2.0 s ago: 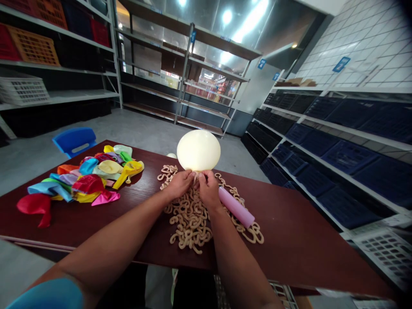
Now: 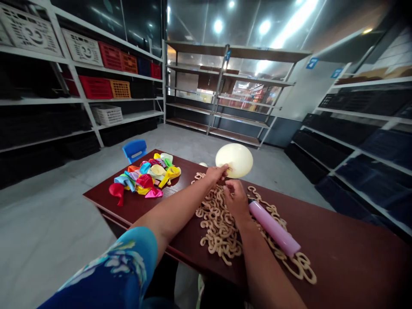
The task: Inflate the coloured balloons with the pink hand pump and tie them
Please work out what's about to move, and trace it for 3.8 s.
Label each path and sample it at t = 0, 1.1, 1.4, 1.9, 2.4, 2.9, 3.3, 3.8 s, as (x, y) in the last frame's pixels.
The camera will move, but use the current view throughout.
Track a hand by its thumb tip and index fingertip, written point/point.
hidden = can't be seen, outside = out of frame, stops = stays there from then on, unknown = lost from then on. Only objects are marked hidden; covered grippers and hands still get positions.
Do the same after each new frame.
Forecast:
uninflated yellow balloon: (172, 173) (174, 172) (206, 174) (227, 180) (205, 175) (197, 175) stops
pink hand pump: (272, 227) (272, 227) (272, 227) (272, 227) (272, 227) (258, 214) (239, 211) (233, 202)
left hand: (229, 165)/(227, 172) (175, 167)/(172, 170) (208, 172)/(209, 171) (220, 176)/(226, 184) (211, 171)/(215, 171) (203, 170)/(203, 168) (203, 172)/(202, 168) (206, 173)/(203, 168)
right hand: (227, 188)/(226, 183) (226, 190)/(223, 188) (224, 188)/(223, 184) (225, 185)/(224, 181) (227, 185)/(229, 178) (257, 220)/(268, 211) (241, 218)/(245, 202) (236, 209)/(240, 195)

